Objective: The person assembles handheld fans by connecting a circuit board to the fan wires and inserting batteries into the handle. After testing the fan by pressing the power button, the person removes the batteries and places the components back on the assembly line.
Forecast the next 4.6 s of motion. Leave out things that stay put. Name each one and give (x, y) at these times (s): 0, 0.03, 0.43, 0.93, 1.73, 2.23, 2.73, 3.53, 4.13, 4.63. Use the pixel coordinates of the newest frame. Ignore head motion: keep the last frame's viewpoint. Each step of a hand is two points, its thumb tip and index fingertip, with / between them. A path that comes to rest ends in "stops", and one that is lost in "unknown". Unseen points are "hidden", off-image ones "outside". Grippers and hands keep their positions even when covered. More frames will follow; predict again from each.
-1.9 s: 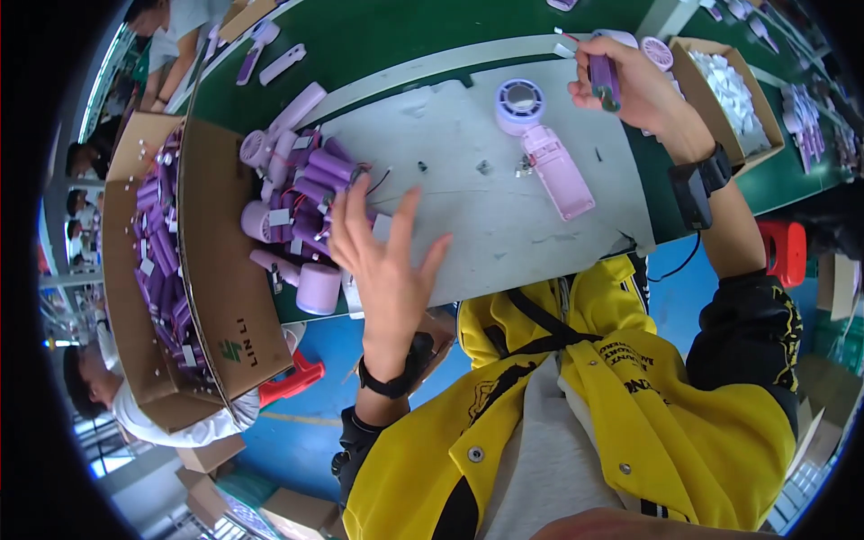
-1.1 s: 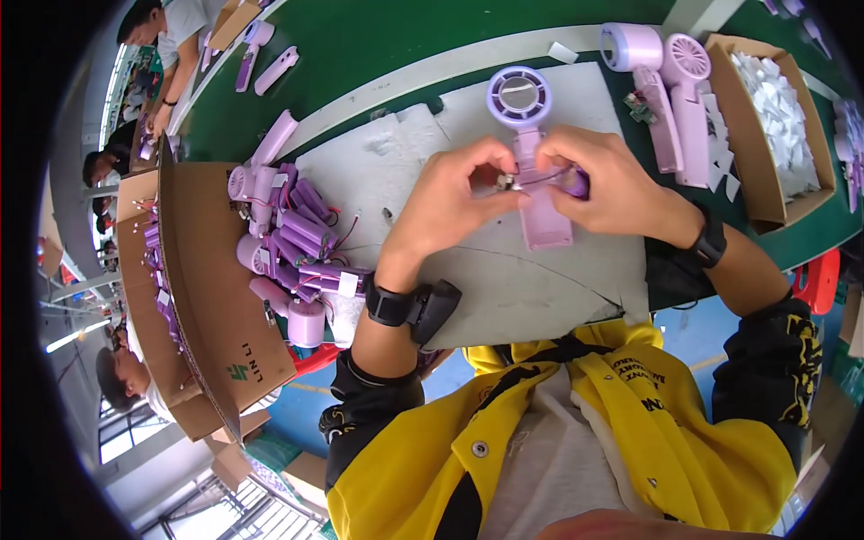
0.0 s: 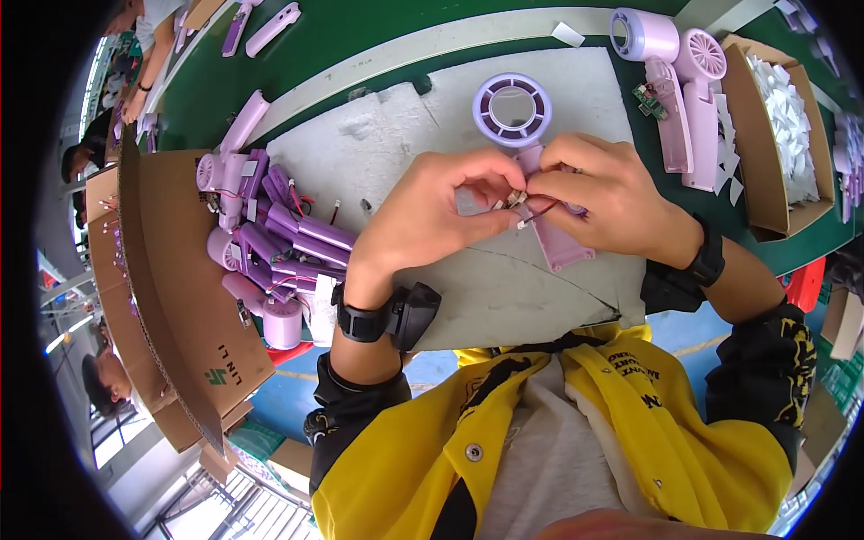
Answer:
purple battery pack: (575, 207) (576, 207) (592, 187) (588, 187) (583, 174) (579, 184) (580, 184) (586, 188) (592, 171) (591, 166)
small green circuit board: (516, 200) (516, 201) (498, 184) (492, 180) (500, 181) (497, 176) (498, 174) (514, 163) (528, 160) (533, 160)
left hand: (506, 220)/(521, 189) (505, 219)/(522, 190) (482, 215)/(513, 193) (504, 204)/(520, 172) (512, 187)/(524, 175) (504, 200)/(517, 152) (507, 198)/(502, 155) (508, 187)/(522, 140) (516, 180)/(528, 139) (514, 179)/(525, 148)
right hand: (546, 197)/(538, 187) (545, 197)/(538, 188) (557, 199)/(553, 189) (548, 191)/(546, 179) (540, 190)/(535, 172) (539, 195)/(529, 180) (538, 191)/(527, 176) (543, 192)/(533, 175) (549, 170)/(544, 134) (547, 171)/(540, 135)

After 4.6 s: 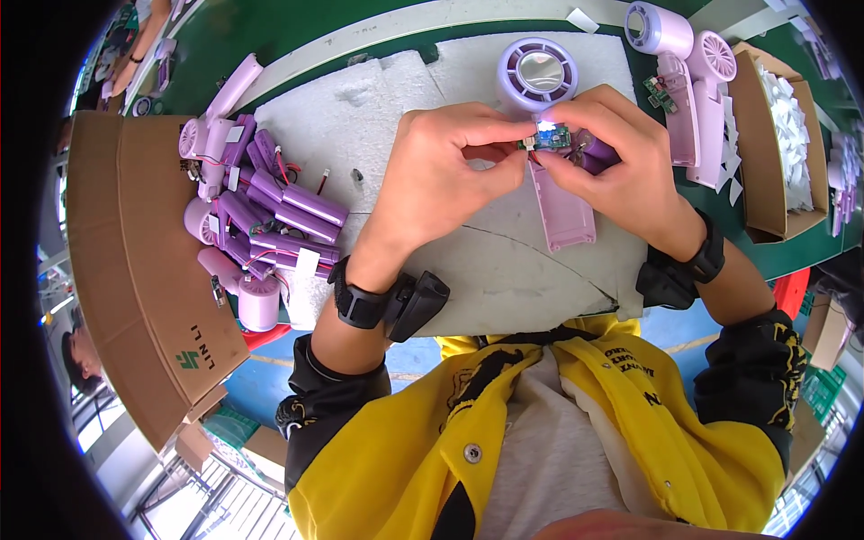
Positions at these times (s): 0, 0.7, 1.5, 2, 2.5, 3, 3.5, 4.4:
left hand: (516, 159)/(531, 128) (512, 154)/(528, 127) (522, 154)/(522, 113) (527, 161)/(527, 117) (528, 162)/(533, 113) (527, 167)/(536, 114) stops
right hand: (551, 155)/(550, 116) (541, 150)/(544, 110) (554, 130)/(557, 110) (561, 144)/(565, 127) (564, 153)/(568, 134) (564, 152)/(562, 132) stops

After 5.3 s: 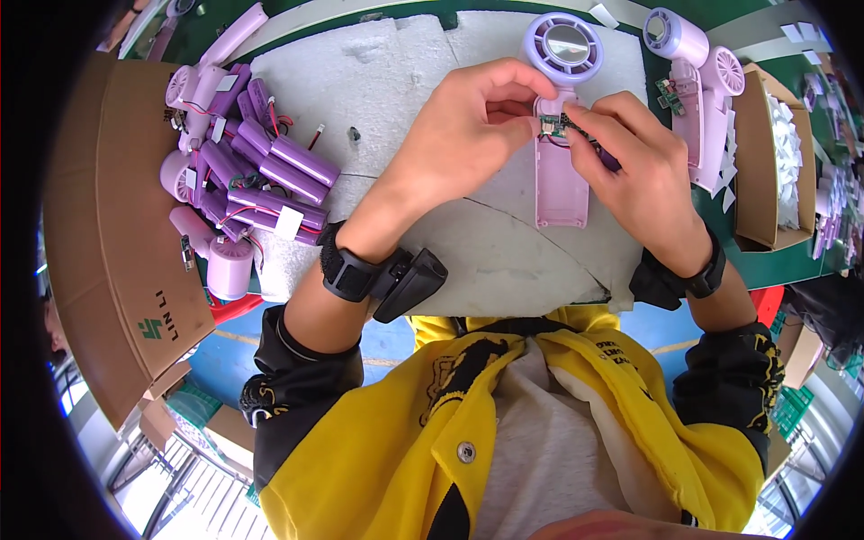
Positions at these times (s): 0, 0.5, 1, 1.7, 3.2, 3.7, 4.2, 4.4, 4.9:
lilac handheld fan with open handle: (560, 135) (557, 133) (550, 124) (516, 99) (521, 94) (531, 93) (541, 90) (533, 93) (536, 97)
purple battery pack: (607, 157) (604, 163) (604, 142) (586, 125) (575, 125) (588, 125) (603, 123) (587, 123) (605, 166)
small green circuit board: (555, 127) (552, 136) (546, 136) (514, 103) (519, 97) (531, 95) (542, 95) (531, 97) (536, 100)
white adhesive backing paper: hidden hidden hidden hidden (586, 122) (599, 119) (778, 146) hidden hidden
left hand: (536, 126)/(554, 101) (531, 130)/(550, 114) (521, 135)/(563, 117) (495, 119)/(533, 88) (510, 118)/(534, 86) (518, 112)/(541, 80) (527, 113)/(551, 82) (520, 112)/(545, 79) (516, 122)/(546, 87)
right hand: (578, 135)/(571, 111) (572, 144)/(565, 117) (564, 134)/(580, 124) (583, 152)/(558, 105) (596, 146)/(600, 138) (615, 141)/(617, 126) (737, 130)/(742, 110) (597, 145)/(597, 114) (601, 175)/(595, 139)

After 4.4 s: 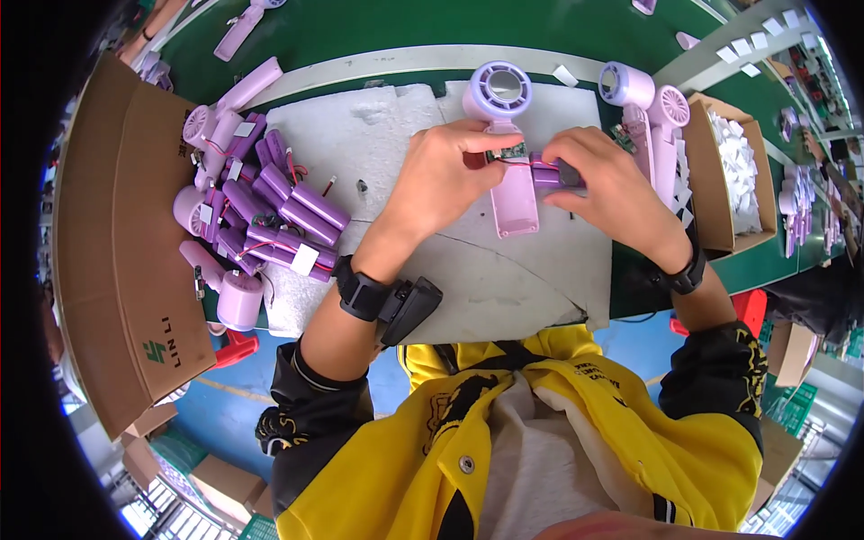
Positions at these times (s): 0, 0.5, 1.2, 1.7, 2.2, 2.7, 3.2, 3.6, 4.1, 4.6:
purple battery pack: (553, 171) (571, 206) (567, 204) (531, 216) (522, 210) (519, 207) (521, 199) (526, 198) (520, 194) (527, 214)
left hand: (497, 166)/(517, 136) (494, 174)/(518, 143) (497, 176)/(513, 144) (500, 173)/(517, 143) (500, 171)/(517, 143) (491, 170)/(516, 143) (493, 166)/(520, 140) (501, 169)/(519, 142) (509, 193)/(518, 143) (516, 207)/(527, 152)
right hand: (563, 189)/(561, 163) (568, 214)/(562, 184) (585, 264)/(530, 171) (538, 261)/(516, 181) (535, 248)/(519, 187) (536, 243)/(518, 195) (532, 236)/(523, 192) (535, 234)/(542, 193) (524, 230)/(529, 179) (531, 191)/(527, 175)

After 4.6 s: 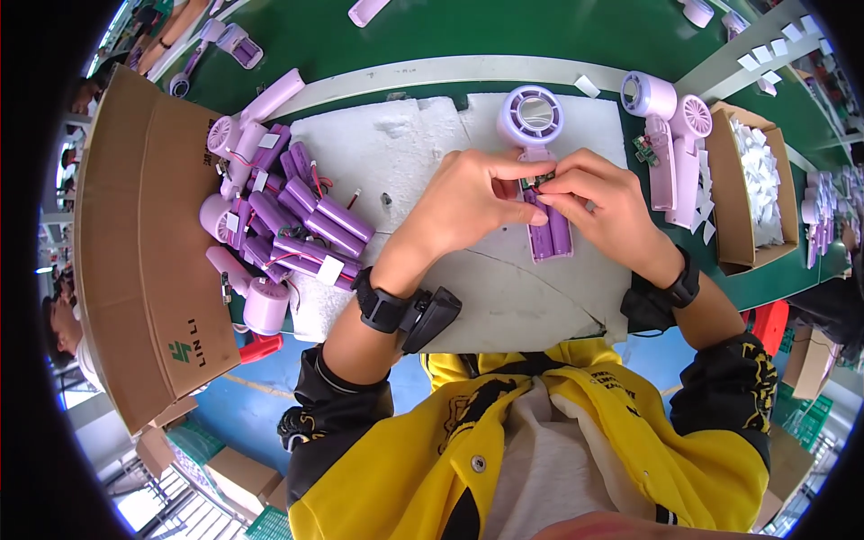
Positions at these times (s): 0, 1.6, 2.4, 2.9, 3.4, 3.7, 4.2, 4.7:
lilac handheld fan with open handle: (539, 170) (341, 7) stops
purple battery pack: (548, 227) (354, 14) stops
lilac handheld fan with open handle: hidden outside (511, 106) (534, 203) (548, 185) (548, 159) (539, 166) (549, 178)
purple battery pack: (339, 227) (339, 227) (339, 227) (339, 227) (356, 216) (563, 195) (578, 185) (560, 216)
small green circuit board: hidden hidden hidden hidden (550, 162) (541, 155) (519, 180) (503, 204)
left hand: (538, 219)/(548, 165) (556, 153)/(560, 133) (529, 117)/(516, 98) (556, 167)/(556, 134) (551, 170)/(553, 136) (552, 176)/(550, 141) (538, 192)/(532, 177) (511, 223)/(510, 196)
right hand: (552, 203)/(548, 188) outside (567, 179)/(561, 175) (369, 156)/(340, 153) (430, 179)/(437, 164) (610, 58)/(614, 64) (554, 177)/(560, 167) (533, 209)/(534, 194)

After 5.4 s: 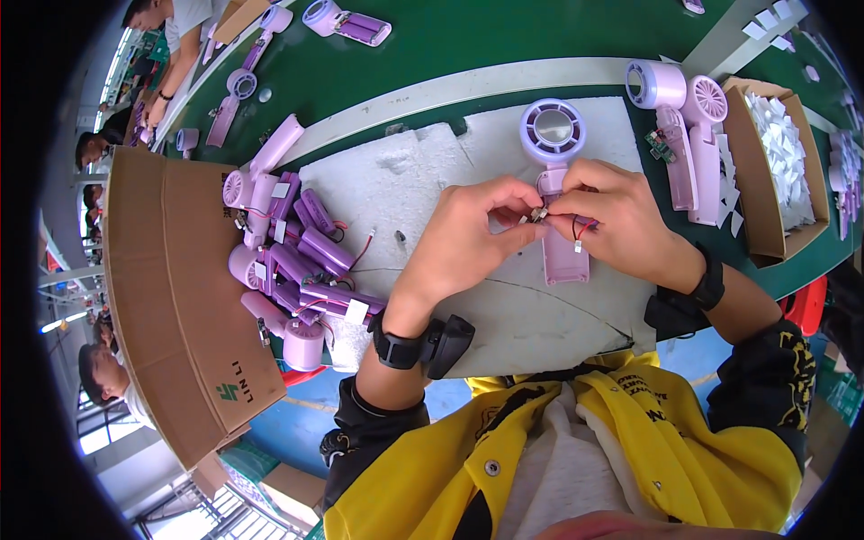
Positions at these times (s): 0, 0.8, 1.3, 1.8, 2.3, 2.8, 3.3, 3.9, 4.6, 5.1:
left hand: (536, 232)/(536, 208) (532, 230)/(543, 213) (524, 229)/(539, 210) (546, 228)/(540, 218) (538, 219)/(542, 215) (536, 224)/(540, 218) (532, 236)/(538, 208) (531, 234)/(538, 197) (533, 233)/(539, 196) (533, 228)/(548, 184)
right hand: (558, 222)/(561, 212) (560, 226)/(559, 223) (566, 231)/(562, 219) (561, 221)/(571, 214) (558, 234)/(584, 222) (560, 231)/(565, 223) (562, 230)/(553, 217) (567, 235)/(560, 230) (569, 232)/(559, 225) (558, 223)/(554, 191)

